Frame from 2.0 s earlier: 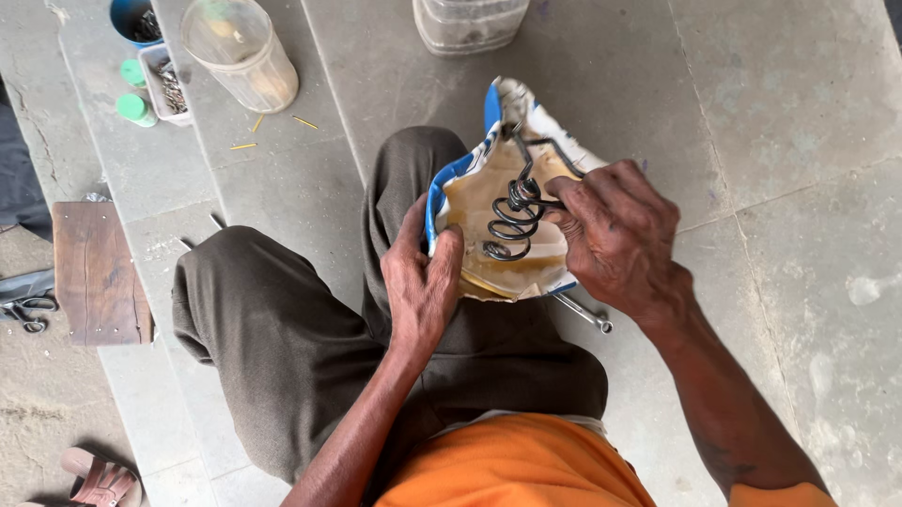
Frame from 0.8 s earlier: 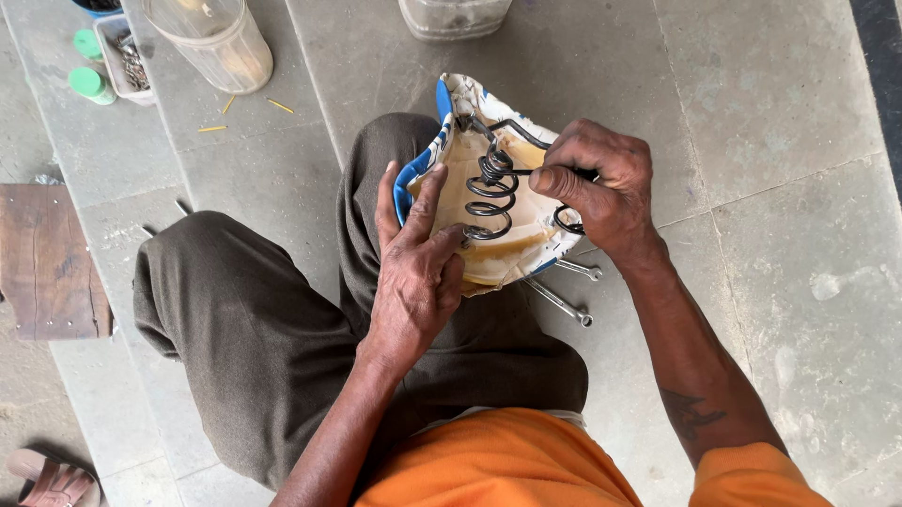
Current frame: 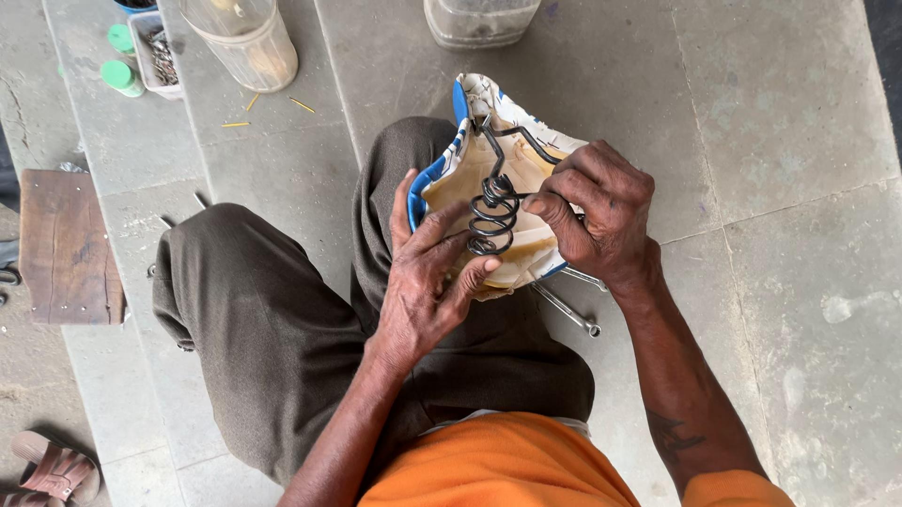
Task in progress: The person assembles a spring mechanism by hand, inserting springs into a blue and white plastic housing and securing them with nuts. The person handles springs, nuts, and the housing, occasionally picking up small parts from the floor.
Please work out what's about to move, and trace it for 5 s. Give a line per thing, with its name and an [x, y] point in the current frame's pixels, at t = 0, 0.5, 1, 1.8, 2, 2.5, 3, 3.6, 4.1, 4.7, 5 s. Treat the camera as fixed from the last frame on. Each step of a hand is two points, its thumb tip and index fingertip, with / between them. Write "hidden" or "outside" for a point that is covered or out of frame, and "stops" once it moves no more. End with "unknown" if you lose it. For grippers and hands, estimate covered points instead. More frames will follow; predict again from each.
blue and white bicycle saddle: [493, 197] [487, 201] [484, 200] [445, 260] [438, 268] [456, 262] [458, 266] [453, 261] [462, 268] [467, 272] [457, 287]
black saddle frame with coil springs: [510, 194] [509, 187] [529, 170] [468, 278] [459, 285] [472, 279] [489, 276] [487, 265] [490, 267] [486, 283] [477, 303]
left hand: [501, 264]/[484, 233] [497, 251]/[482, 232] [470, 267]/[478, 233] [336, 311]/[374, 313] [324, 136]/[333, 126] [412, 100]/[432, 137] [434, 112]/[455, 153] [408, 82]/[437, 101] [336, 161]/[376, 176] [354, 193]/[381, 182] [341, 183]/[367, 178]
right hand: [522, 197]/[547, 194] [524, 181]/[543, 190] [557, 119]/[569, 158] [498, 271]/[492, 230] [486, 271]/[479, 237] [501, 263]/[493, 237] [524, 256]/[514, 234] [518, 224]/[511, 208] [518, 199]/[504, 200] [505, 217]/[499, 203] [655, 153]/[650, 149]

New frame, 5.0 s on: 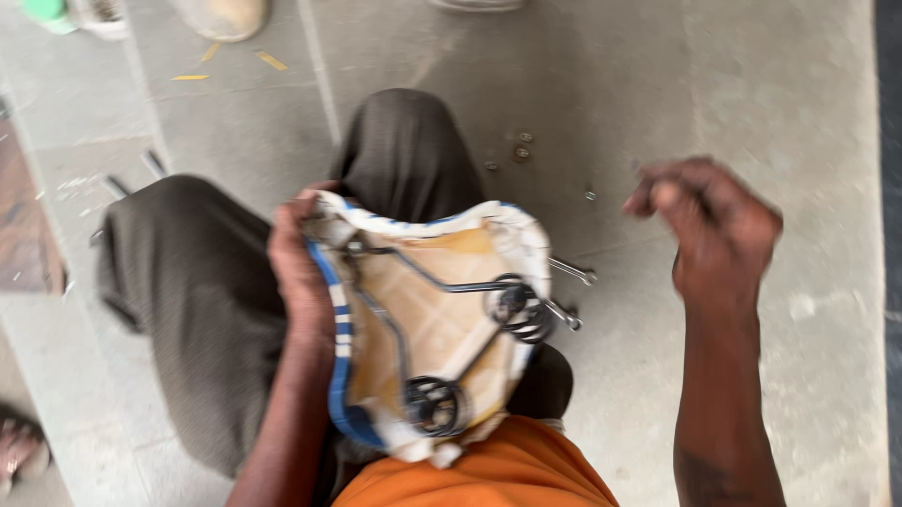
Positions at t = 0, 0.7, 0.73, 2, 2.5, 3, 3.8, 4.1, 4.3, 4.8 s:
blue and white bicycle saddle: [430, 313] [426, 322] [425, 321] [436, 326] [431, 330] [434, 333] [430, 338] [433, 324] stops
black saddle frame with coil springs: [451, 331] [435, 363] [434, 361] [458, 357] [452, 360] [457, 361] [453, 364] [455, 358] [451, 363] [447, 363]
dark metal washer: [520, 154] [519, 155] [517, 155] [412, 242] [366, 260] [356, 270] [361, 270] [365, 266] [372, 262] [389, 247]
small steel nut: [521, 152] [519, 154] [518, 154] hidden hidden hidden hidden [419, 223] [462, 226] [608, 163]
left hand: [301, 197]/[331, 187] [347, 171]/[380, 177] [347, 170]/[381, 176] [347, 169]/[396, 171] [339, 169]/[393, 168] [340, 174]/[397, 171] [342, 175]/[398, 174] [344, 174]/[393, 168] [341, 169]/[389, 164] [369, 211]/[367, 173]
right hand: [651, 191]/[644, 185] [510, 170]/[507, 149] [509, 171]/[505, 148] [460, 216]/[449, 219] [407, 218]/[382, 208] [411, 264]/[399, 230] [415, 249]/[413, 238] [495, 190]/[476, 169] [522, 191]/[498, 179] [614, 163]/[612, 145]

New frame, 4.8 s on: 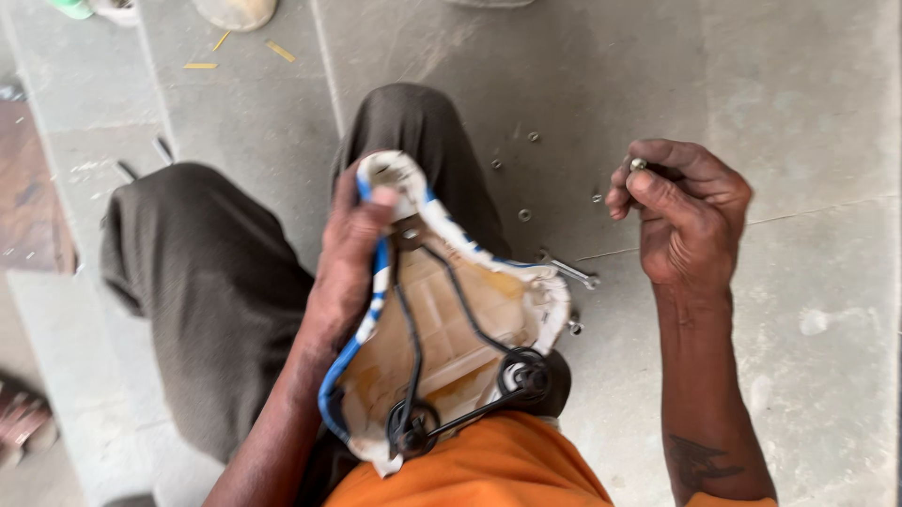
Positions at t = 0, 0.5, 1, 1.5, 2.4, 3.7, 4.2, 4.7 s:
blue and white bicycle saddle: [437, 321] [472, 313] [458, 316] [458, 316] [462, 313] [461, 313] [455, 320] [453, 318]
black saddle frame with coil springs: [454, 359] [494, 350] [485, 351] [483, 352] [484, 350] [482, 349] [496, 357] [503, 352]
dark metal washer: [409, 232] [456, 226] [447, 230] [448, 229] hidden [446, 229] [455, 227] [447, 227]
small steel nut: [637, 165] [541, 198] [447, 230] [449, 230] hidden [448, 228] stops
left hand: [390, 199]/[390, 163] [463, 289]/[403, 177] [454, 287]/[407, 175] [451, 288]/[406, 177] [447, 288]/[410, 177] [441, 282]/[408, 183] [457, 287]/[403, 181] [457, 285]/[404, 182]
right hand: [640, 171]/[639, 152] [482, 219]/[476, 200] [472, 230]/[443, 221] [463, 234]/[449, 214] [466, 227]/[433, 203] [467, 226]/[436, 209] [456, 235]/[451, 201] [457, 229]/[458, 204]

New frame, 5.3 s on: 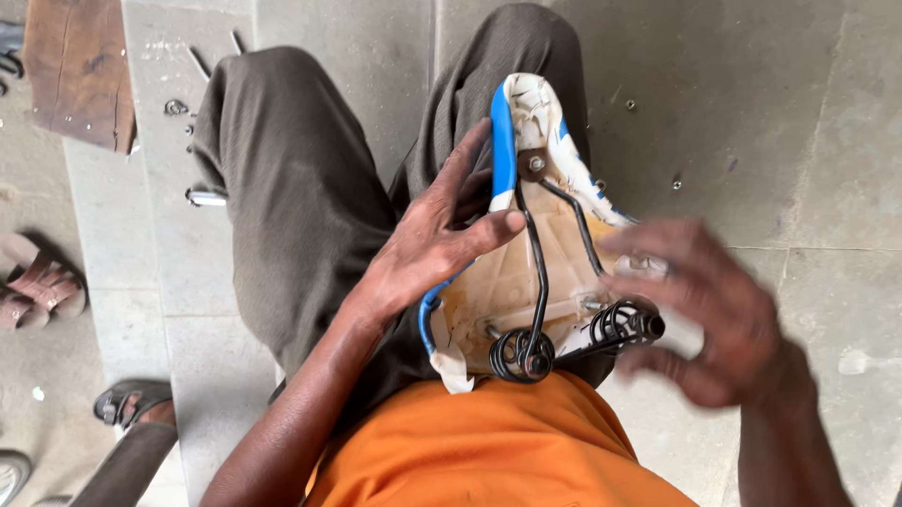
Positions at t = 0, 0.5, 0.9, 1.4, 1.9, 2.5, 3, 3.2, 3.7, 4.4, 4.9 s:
blue and white bicycle saddle: [533, 253] [558, 260] [532, 282] [511, 286] [502, 308] [409, 231] [335, 176] [308, 118] [366, 72] [389, 65] [444, 52]
black saddle frame with coil springs: [567, 289] [593, 281] [592, 285] [577, 280] [563, 293] [464, 231] [411, 196] [375, 187] [396, 108] [423, 100] [483, 76]
dark metal washer: [533, 165] [552, 161] hidden hidden hidden hidden hidden hidden hidden hidden hidden
small steel nut: [536, 163] [553, 157] hidden hidden hidden hidden hidden hidden hidden hidden hidden
left hand: [518, 229]/[481, 124] [499, 280]/[490, 210] [466, 296]/[474, 228] [463, 323]/[418, 223] [459, 259]/[448, 257] [406, 270]/[254, 167] [275, 5]/outside outside outside outside outside
right hand: [613, 363]/[607, 282] [638, 277]/[619, 254] [652, 265]/[595, 229] [623, 243]/[579, 205] [542, 370]/[552, 235] [439, 269]/[432, 204] [440, 121]/outside [427, 208]/outside [421, 73]/outside [473, 78]/outside [513, 91]/outside

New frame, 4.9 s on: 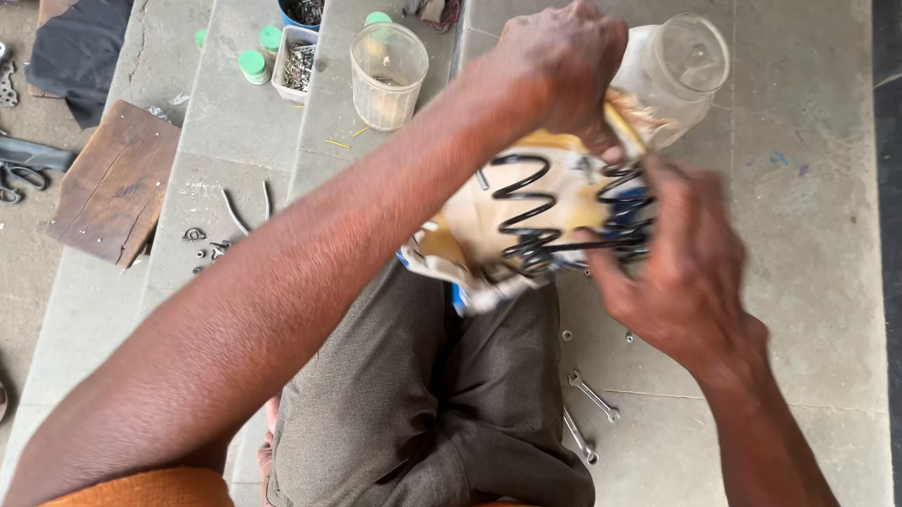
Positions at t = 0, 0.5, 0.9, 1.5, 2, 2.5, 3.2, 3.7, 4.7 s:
blue and white bicycle saddle: [528, 204] [505, 313] [517, 309] [535, 310] [531, 306] [535, 300] [511, 287] [504, 285] [510, 289]
black saddle frame with coil springs: [571, 225] [541, 310] [548, 299] [584, 342] [570, 348] [566, 324] stops
left hand: [608, 160]/[592, 75] [561, 265]/[531, 242] [586, 205]/[575, 182] [544, 356]/[555, 318] [518, 366]/[538, 333] [520, 366]/[532, 308] [564, 364]/[565, 268] [553, 358]/[549, 274] [563, 302]/[547, 287]
right hand: [585, 235]/[646, 158] [561, 309]/[582, 258] [577, 306]/[591, 272] [625, 276]/[617, 248] [563, 312]/[582, 243] [563, 283]/[588, 229] [569, 287]/[576, 233] [562, 287]/[575, 233] [558, 287]/[573, 254]

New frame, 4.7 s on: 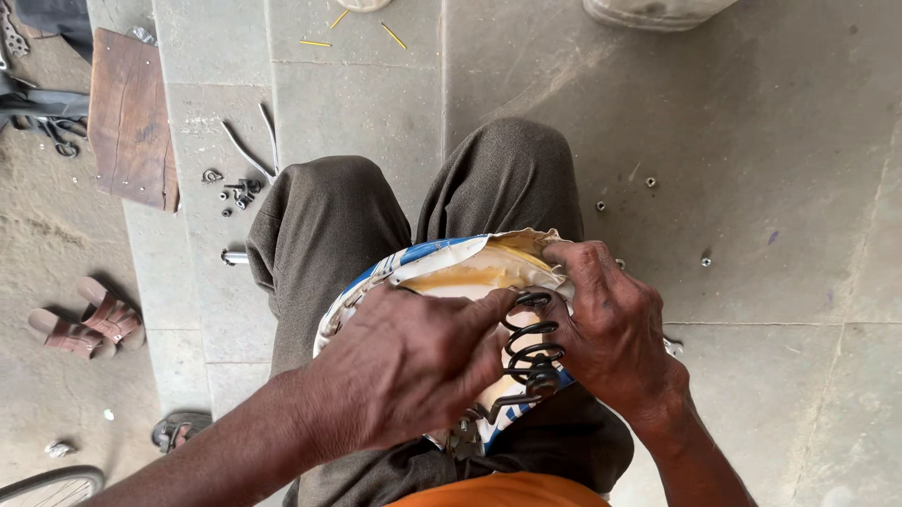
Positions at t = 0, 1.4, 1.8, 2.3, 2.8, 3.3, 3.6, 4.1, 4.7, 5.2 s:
blue and white bicycle saddle: [458, 310] [428, 316] [369, 289] [362, 291] [377, 304] [370, 304] [381, 296] [351, 329] [260, 425] [304, 368]
black saddle frame with coil springs: [519, 359] [462, 331] [401, 287] [398, 306] [422, 297] [413, 299] [417, 300] [387, 342] [255, 455] [327, 390]
left hand: [510, 346]/[509, 304] [464, 261]/[406, 228] [354, 232]/[312, 206] [366, 186]/[317, 108] [376, 219]/[325, 158] [372, 228]/[335, 149] [377, 211]/[337, 90] [324, 248]/[281, 140] [325, 465]/[185, 368] [321, 387]/[211, 275]
right hand: [534, 292]/[553, 252] [537, 274]/[543, 196] [412, 231]/[432, 156] [312, 241]/[356, 214] [374, 161]/[367, 182] [374, 172]/[389, 198] [373, 172]/[390, 202] [320, 207]/[340, 183] outside/[204, 469] [339, 437]/[271, 397]

